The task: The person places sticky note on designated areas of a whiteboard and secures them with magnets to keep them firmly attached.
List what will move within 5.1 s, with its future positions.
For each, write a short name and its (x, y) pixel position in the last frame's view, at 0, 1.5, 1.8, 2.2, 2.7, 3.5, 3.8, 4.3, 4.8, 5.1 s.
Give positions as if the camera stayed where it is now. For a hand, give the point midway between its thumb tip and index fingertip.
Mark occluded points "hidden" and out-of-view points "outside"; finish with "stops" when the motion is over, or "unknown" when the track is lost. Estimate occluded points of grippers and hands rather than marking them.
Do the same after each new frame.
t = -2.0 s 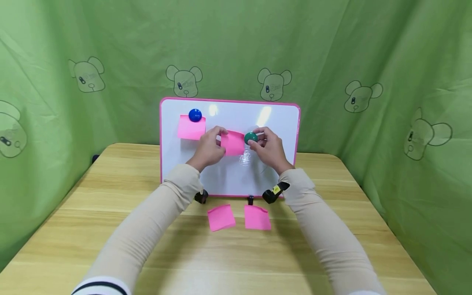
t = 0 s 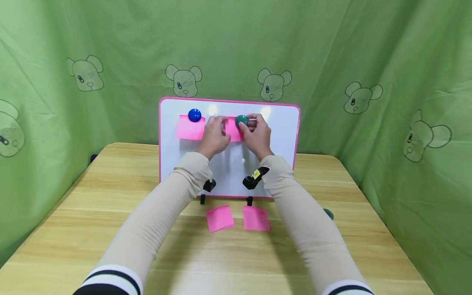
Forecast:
left hand: (240, 128) (241, 128) (241, 128) (241, 128) (244, 128) (242, 138) (240, 143) (234, 159) (234, 181) (236, 194)
right hand: (255, 120) (254, 119) (254, 119) (254, 119) (259, 118) (272, 129) (278, 136) (288, 158) (295, 181) (300, 194)

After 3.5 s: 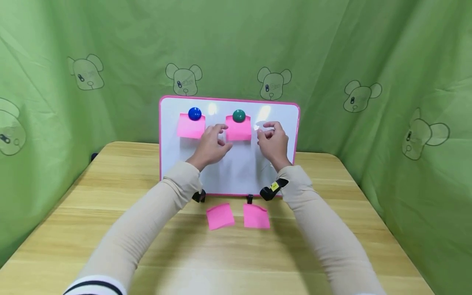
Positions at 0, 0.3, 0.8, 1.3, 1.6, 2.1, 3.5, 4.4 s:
pink sticky note: (220, 216) (220, 216) (220, 216) (220, 216) (220, 216) (220, 216) (224, 212) (226, 202)
round blue magnet: hidden hidden hidden (310, 221) (310, 221) (310, 221) (306, 214) (306, 210)
left hand: (242, 136) (240, 142) (234, 157) (234, 180) (236, 193) (233, 203) (227, 202) (230, 196)
right hand: (272, 128) (278, 134) (287, 156) (295, 180) (300, 192) (309, 210) (310, 214) (315, 204)

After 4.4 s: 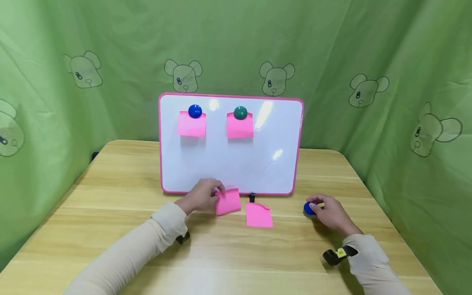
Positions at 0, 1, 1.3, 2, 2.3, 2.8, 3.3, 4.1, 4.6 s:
pink sticky note: (228, 202) (240, 187) (242, 184) (248, 179) (251, 175) (255, 172) (258, 168) (261, 161) (265, 156)
round blue magnet: (310, 209) (308, 201) (308, 197) (305, 188) (304, 184) (302, 178) (299, 172) (298, 160) (296, 154)
left hand: (232, 195) (242, 186) (246, 183) (253, 175) (255, 174) (261, 170) (264, 164) (268, 159) (272, 155)
right hand: (319, 202) (318, 195) (318, 191) (315, 182) (315, 178) (313, 172) (311, 167) (311, 155) (309, 149)

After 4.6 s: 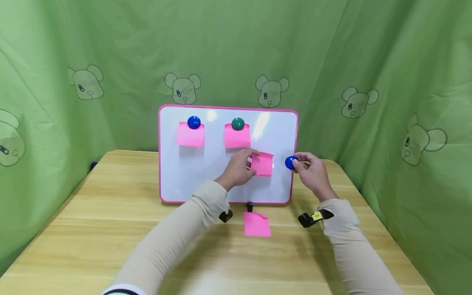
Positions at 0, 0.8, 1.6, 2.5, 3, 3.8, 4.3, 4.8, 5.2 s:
pink sticky note: (262, 164) (265, 158) (270, 152) (272, 142) stops
round blue magnet: (291, 162) (289, 155) (284, 145) (282, 135) (281, 131) (277, 128) stops
left hand: (269, 163) (272, 157) (275, 152) (276, 142) (276, 139) (278, 138) (280, 142) (279, 143) (281, 146)
right hand: (304, 158) (301, 150) (297, 141) (297, 133) (294, 129) (291, 127) (291, 128) (292, 129) (293, 132)

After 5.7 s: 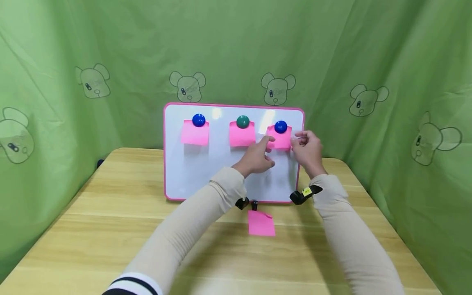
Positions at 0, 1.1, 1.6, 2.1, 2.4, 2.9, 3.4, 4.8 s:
pink sticky note: (261, 224) (261, 224) (261, 224) (261, 224) (261, 224) (262, 225) (262, 226) (253, 219)
round green magnet: hidden (331, 219) (331, 219) (331, 219) (331, 219) (325, 217) (325, 216) (331, 205)
left hand: (286, 151) (271, 180) (271, 201) (269, 218) (266, 223) (264, 225) (263, 225) (259, 206)
right hand: (304, 137) (332, 173) (335, 192) (332, 209) (330, 215) (330, 214) (330, 214) (332, 201)

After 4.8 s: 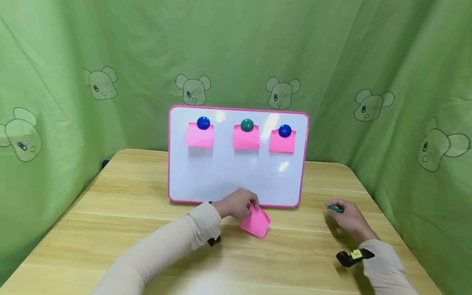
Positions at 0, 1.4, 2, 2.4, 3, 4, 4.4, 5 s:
pink sticky note: (256, 222) (240, 203) (229, 193) (222, 188) (213, 183) (201, 178) stops
round green magnet: (336, 210) (322, 191) (311, 183) (302, 180) (291, 177) (280, 175) (274, 174) (259, 171)
left hand: (262, 210) (248, 195) (237, 187) (229, 182) (220, 177) (207, 174) stops
right hand: (336, 206) (328, 186) (318, 178) (309, 176) (297, 173) (285, 172) (280, 171) (264, 169)

